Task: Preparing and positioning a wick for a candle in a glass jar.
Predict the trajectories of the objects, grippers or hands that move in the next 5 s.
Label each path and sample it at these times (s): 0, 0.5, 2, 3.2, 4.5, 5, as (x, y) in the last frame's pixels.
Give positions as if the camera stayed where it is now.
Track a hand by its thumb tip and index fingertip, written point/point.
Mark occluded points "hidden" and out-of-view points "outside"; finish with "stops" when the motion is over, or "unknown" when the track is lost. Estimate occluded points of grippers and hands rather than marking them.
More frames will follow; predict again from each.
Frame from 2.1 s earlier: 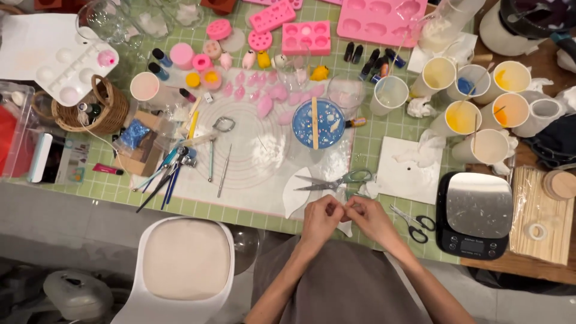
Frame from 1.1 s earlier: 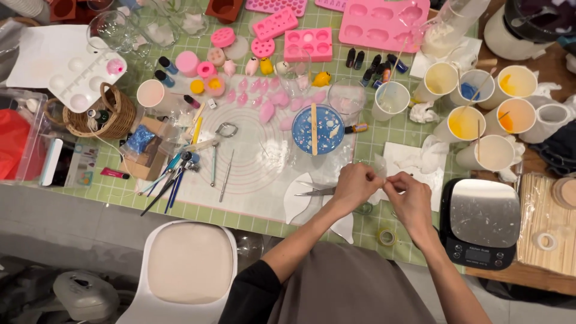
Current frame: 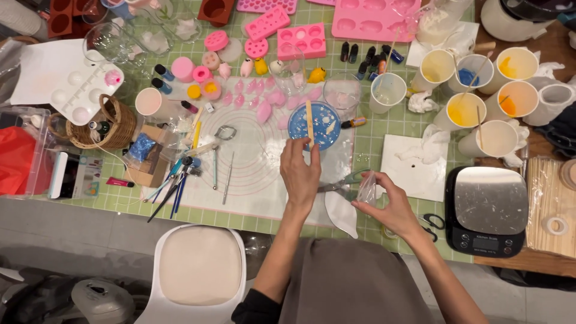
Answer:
small clear plastic bag of white decorations: (367, 190) (377, 188) (376, 192) (315, 191) (285, 195) (273, 186)
left hand: (316, 147)/(310, 141) (311, 143)/(307, 138) (313, 144)/(308, 138) (307, 190)/(310, 185) (270, 194)/(273, 188) (265, 190)/(269, 187)
right hand: (354, 205)/(363, 176) (363, 203)/(374, 176) (363, 207)/(373, 179) (308, 208)/(315, 172) (296, 202)/(294, 198) (337, 138)/(342, 126)

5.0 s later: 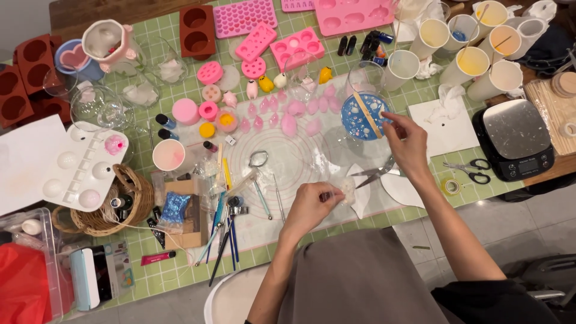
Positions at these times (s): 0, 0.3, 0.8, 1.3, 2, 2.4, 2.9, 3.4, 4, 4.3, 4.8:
small clear plastic bag of white decorations: (346, 190) (343, 187) (341, 187) (356, 188) (396, 174) (398, 163) (415, 153) (422, 150) stops
left hand: (341, 197)/(340, 193) (338, 195)/(337, 193) (336, 194)/(336, 192) (349, 187)/(353, 186) (395, 178)/(395, 173) (367, 126)/(361, 123) (340, 113)/(345, 115) (342, 112)/(344, 112) (336, 113)/(339, 111) (338, 106)/(342, 105) (336, 112)/(340, 109)
right hand: (386, 126)/(384, 114) (378, 127)/(377, 118) (375, 128)/(375, 120) (353, 215)/(351, 166) (390, 188)/(386, 158) (393, 177)/(390, 151) (409, 166)/(407, 140) (415, 161)/(414, 135) stops

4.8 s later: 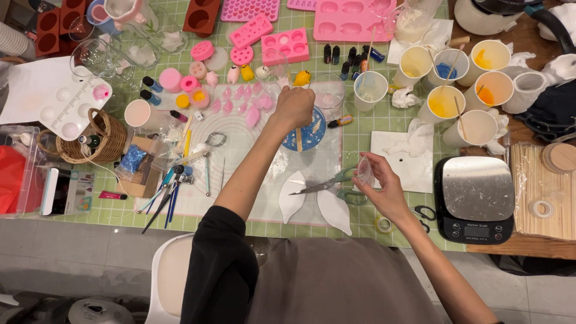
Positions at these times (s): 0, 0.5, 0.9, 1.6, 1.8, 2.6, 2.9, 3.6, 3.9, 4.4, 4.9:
left hand: (302, 115)/(306, 113) (300, 111)/(304, 110) (301, 114)/(305, 114) (299, 110)/(300, 106) (302, 108)/(301, 101) (296, 103)/(301, 100) (296, 103)/(301, 100) (297, 106)/(300, 102) (297, 104)/(300, 102) (299, 107)/(301, 102) (299, 92)/(302, 92)

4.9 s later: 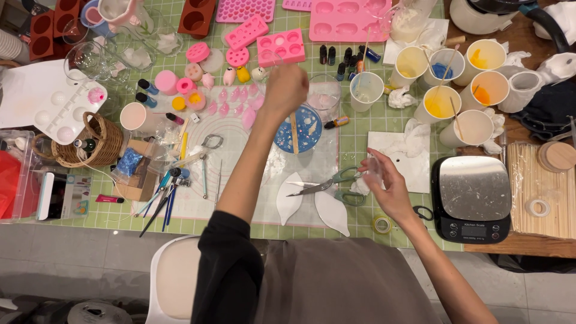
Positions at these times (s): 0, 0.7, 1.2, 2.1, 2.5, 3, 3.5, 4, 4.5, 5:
small clear plastic bag of white decorations: (373, 171) (348, 194) (334, 199) (304, 198) (290, 199) (291, 195) (209, 158) (199, 144) (199, 153) (199, 153)
glass with blue candle wax: (297, 129) (297, 129) (297, 129) (297, 129) (297, 129) (297, 129) (297, 129) (297, 129) (297, 129) (313, 132)
wooden wick-holder stick: (294, 129) (294, 129) (294, 129) (294, 129) (294, 129) (294, 129) (294, 129) (294, 129) (294, 129) (311, 132)
left hand: (298, 91)/(300, 91) (340, 195)/(338, 192) (322, 199)/(321, 193) (270, 198)/(269, 195) (257, 202)/(257, 197) (247, 198)/(245, 199) (193, 160)/(197, 160) (188, 156)/(184, 147) (281, 129)/(287, 119) (286, 129)/(292, 125)
right hand: (363, 178)/(368, 152) (356, 196)/(354, 193) (339, 197)/(336, 194) (299, 200)/(297, 196) (289, 200)/(288, 196) (288, 188)/(287, 186) (271, 196)/(269, 187) (290, 203)/(289, 204) (345, 172)/(349, 155) (340, 146)/(338, 134)

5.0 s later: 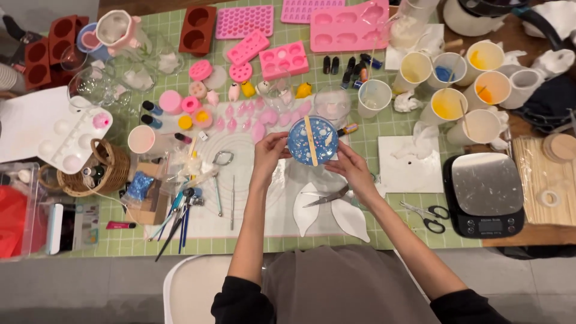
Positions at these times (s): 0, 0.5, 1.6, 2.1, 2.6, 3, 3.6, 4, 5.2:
glass with blue candle wax: (312, 140) (314, 140) (319, 146) (311, 147) (302, 149) stops
wooden wick-holder stick: (311, 140) (312, 140) (318, 145) (310, 146) (299, 147) stops
left hand: (284, 139)/(289, 134) (287, 128)/(293, 124) (176, 162)/(178, 156) (259, 143)/(265, 137) (185, 153)/(187, 146) (199, 168)/(199, 166) (163, 177)/(164, 174) (196, 196)/(188, 186) (145, 214)/(142, 211)
right hand: (340, 152)/(335, 140) (336, 167)/(335, 146) (306, 199)/(304, 202) (329, 164)/(325, 154) (321, 178)/(314, 175) (303, 195)/(296, 193) (307, 195)/(300, 194) (307, 194)/(300, 192) (318, 192)/(311, 192)

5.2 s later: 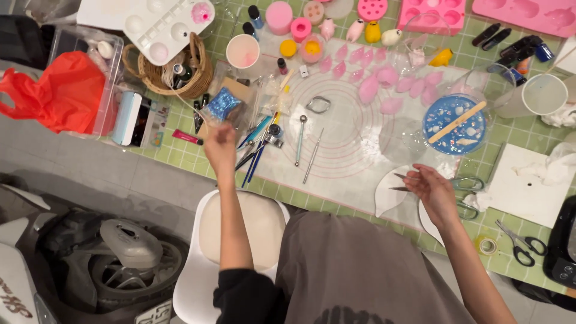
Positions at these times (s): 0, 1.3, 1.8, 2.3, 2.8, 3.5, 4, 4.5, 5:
left hand: (230, 130)/(227, 126) (261, 97)/(256, 75) (234, 90)/(223, 69) (250, 94)/(234, 70) (338, 116)/(337, 108) (356, 129)/(357, 122) (370, 128)/(370, 120) (439, 148)/(443, 143) (445, 138)/(445, 133)
right hand: (427, 170)/(415, 166) (332, 153)/(327, 153) (282, 107)/(281, 103) (287, 103)/(287, 101) (414, 171)/(413, 165) (459, 143)/(458, 140) (450, 136)/(452, 133) (441, 148)/(438, 149) (486, 147)/(469, 150)

